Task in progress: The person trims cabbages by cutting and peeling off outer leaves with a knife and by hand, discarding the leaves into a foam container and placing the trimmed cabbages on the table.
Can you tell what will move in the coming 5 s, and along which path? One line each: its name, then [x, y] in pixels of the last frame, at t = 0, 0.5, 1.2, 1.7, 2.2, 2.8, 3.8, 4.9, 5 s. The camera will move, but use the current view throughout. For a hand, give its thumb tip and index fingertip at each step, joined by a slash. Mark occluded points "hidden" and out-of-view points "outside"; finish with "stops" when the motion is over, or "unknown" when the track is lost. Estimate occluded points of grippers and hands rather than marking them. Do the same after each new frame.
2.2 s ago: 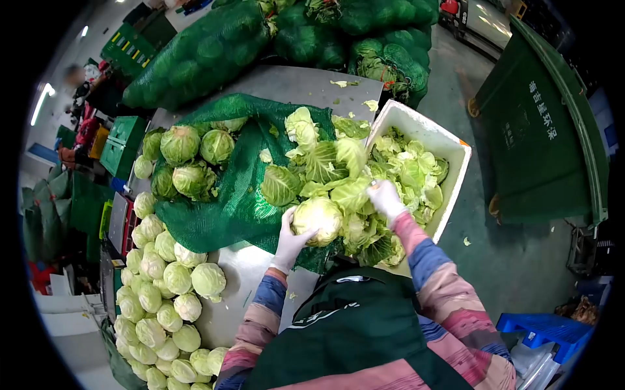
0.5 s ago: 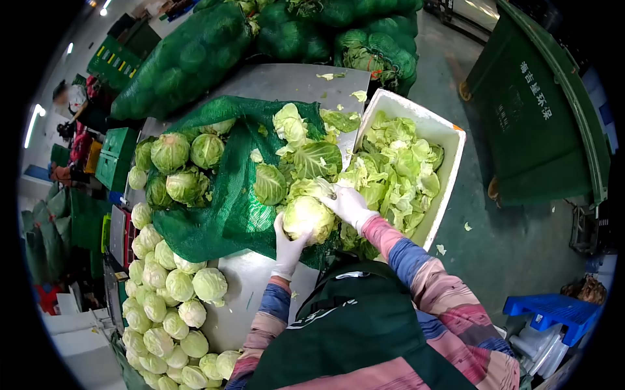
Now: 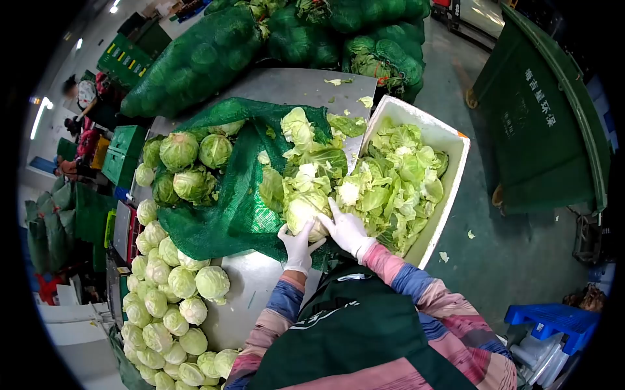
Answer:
pale green cabbage: [307, 214] [306, 216] [308, 207] [307, 213] [305, 211] [319, 203] [298, 221] [264, 213] [284, 209]
small knife: hidden hidden [314, 191] hidden hidden [325, 178] [361, 167] [308, 185] [300, 188]
left hand: [313, 220]/[291, 221] [304, 221]/[290, 221] [314, 229]/[292, 191] [321, 234]/[285, 202] [322, 227]/[284, 205] [331, 220]/[319, 180] [306, 234]/[272, 215] [237, 225]/[263, 209] [255, 219]/[278, 205]
right hand: [319, 218]/[332, 199] [329, 197]/[338, 197] [319, 206]/[327, 191] [348, 184]/[350, 183] [327, 199]/[331, 193] [331, 199]/[338, 186] [357, 181]/[366, 173] [345, 187]/[356, 166] [302, 220]/[310, 183]

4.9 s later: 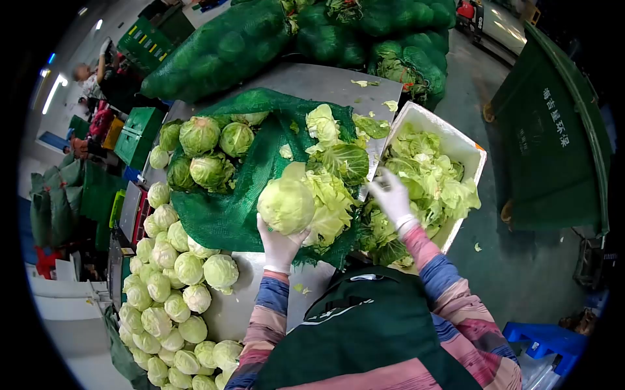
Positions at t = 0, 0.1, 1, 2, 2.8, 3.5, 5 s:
pale green cabbage: [286, 205] [307, 202] [333, 206] [323, 215] [331, 197] [325, 212] [330, 197]
small knife: [335, 181] [326, 183] [332, 205] [340, 179] [338, 190] [392, 168] [355, 191]
large veined cabbage leaf: [345, 162] [345, 162] [345, 162] [345, 162] [345, 162] [374, 146] [378, 143]
left hand: [257, 214]/[284, 201] [278, 210]/[300, 199] [351, 228]/[324, 192] [332, 232]/[305, 206] [341, 213]/[318, 178] [331, 233]/[307, 205] [339, 215]/[305, 182]
right hand: [369, 186]/[381, 167] [327, 214]/[337, 179] [343, 219]/[350, 190] [344, 197]/[349, 196] [346, 203]/[360, 183] [386, 171]/[400, 162] [352, 202]/[361, 189]

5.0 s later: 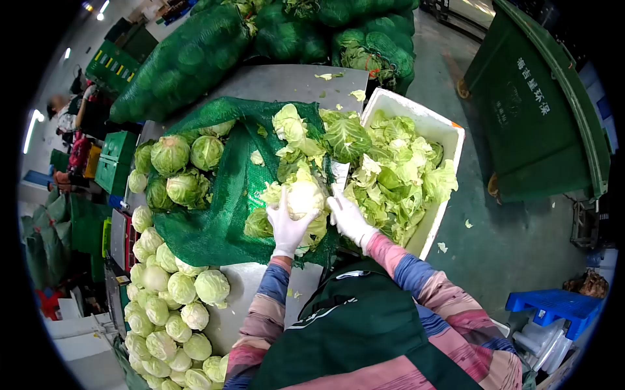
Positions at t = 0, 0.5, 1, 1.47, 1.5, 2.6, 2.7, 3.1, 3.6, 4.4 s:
pale green cabbage: [304, 200] [303, 201] [274, 203] [267, 220] [261, 222] hidden hidden hidden hidden hidden
round green cabbage: [186, 187] [186, 187] [186, 187] [186, 187] [186, 187] [179, 187] [175, 187] [176, 189] [182, 191] [223, 221]
small knife: [329, 189] [307, 186] hidden hidden hidden [321, 214] [322, 211] [311, 194] [338, 204] [301, 204]
left hand: [316, 216]/[277, 188] [316, 217]/[294, 188] [269, 222]/[272, 206] [241, 238]/[276, 218] [237, 240]/[271, 218] [181, 176]/[177, 203] [179, 176]/[173, 204] [175, 213]/[178, 210] [184, 182]/[178, 200] [243, 226]/[236, 215]
right hand: [327, 201]/[335, 186] [315, 196]/[323, 177] [351, 167]/[369, 149] [309, 210]/[312, 209] [312, 210]/[316, 210] [319, 229]/[322, 224] [321, 228]/[324, 218] [329, 218]/[320, 195] [350, 228]/[349, 213] [313, 215]/[311, 195]

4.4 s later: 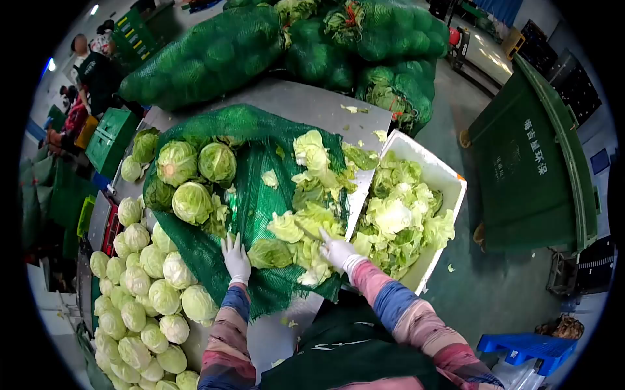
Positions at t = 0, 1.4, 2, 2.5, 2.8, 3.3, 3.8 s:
leafy green cabbage: [217, 162] [270, 196] [271, 209] [270, 207] [272, 209] [270, 209] [267, 209]
green mesh bag: [249, 210] [312, 223] stops
left hand: [244, 246]/[238, 234] [290, 211]/[261, 179] [291, 225]/[264, 195] stops
right hand: [322, 248]/[321, 227] [435, 235]/[433, 238] [511, 218]/[502, 218] unknown

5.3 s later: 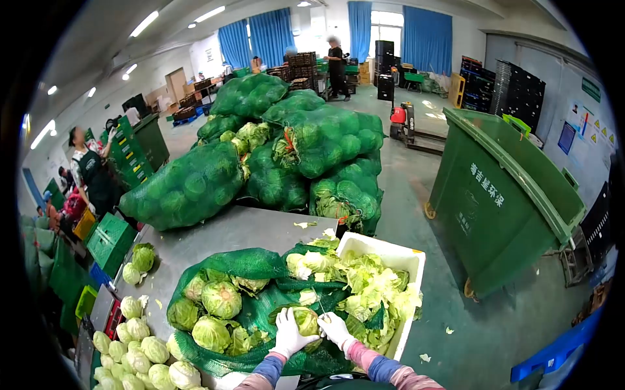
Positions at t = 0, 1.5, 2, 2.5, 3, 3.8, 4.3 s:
leafy green cabbage: [301, 325] [299, 322] [282, 334] [289, 334] [291, 332] [290, 330] [285, 335]
small knife: [321, 308] [316, 314] [296, 324] hidden hidden hidden hidden
left hand: [317, 337]/[288, 309] [311, 332]/[283, 307] [283, 333]/[265, 331] [286, 334]/[271, 328] [290, 332]/[275, 318] [289, 332]/[271, 324] [274, 343]/[264, 335]
right hand: [316, 320]/[318, 319] [322, 328]/[326, 327] [300, 335]/[297, 317] [363, 306]/[373, 296] [300, 322]/[301, 311] [299, 328]/[304, 316] [361, 297]/[366, 295]

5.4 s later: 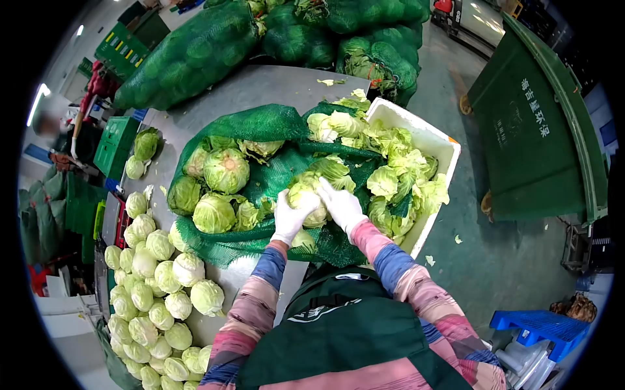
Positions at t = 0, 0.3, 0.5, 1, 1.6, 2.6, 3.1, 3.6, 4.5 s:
leafy green cabbage: [307, 202] [296, 209] [295, 204] [293, 203] [294, 205] [293, 214] [289, 211] [258, 221] [275, 207]
left hand: [316, 205]/[290, 192] [295, 224]/[275, 207] [287, 214]/[272, 214] [302, 208]/[276, 191] [297, 210]/[278, 193] [302, 231]/[274, 209] [293, 221]/[264, 206] [239, 222]/[247, 218] [234, 220]/[271, 200]
right hand: [318, 193]/[322, 178] [362, 175]/[365, 174] [328, 184]/[348, 161] [316, 202]/[318, 194] [303, 200]/[299, 182] [321, 179]/[333, 165] [310, 205]/[314, 196] [325, 191]/[332, 183] [324, 184]/[330, 160]

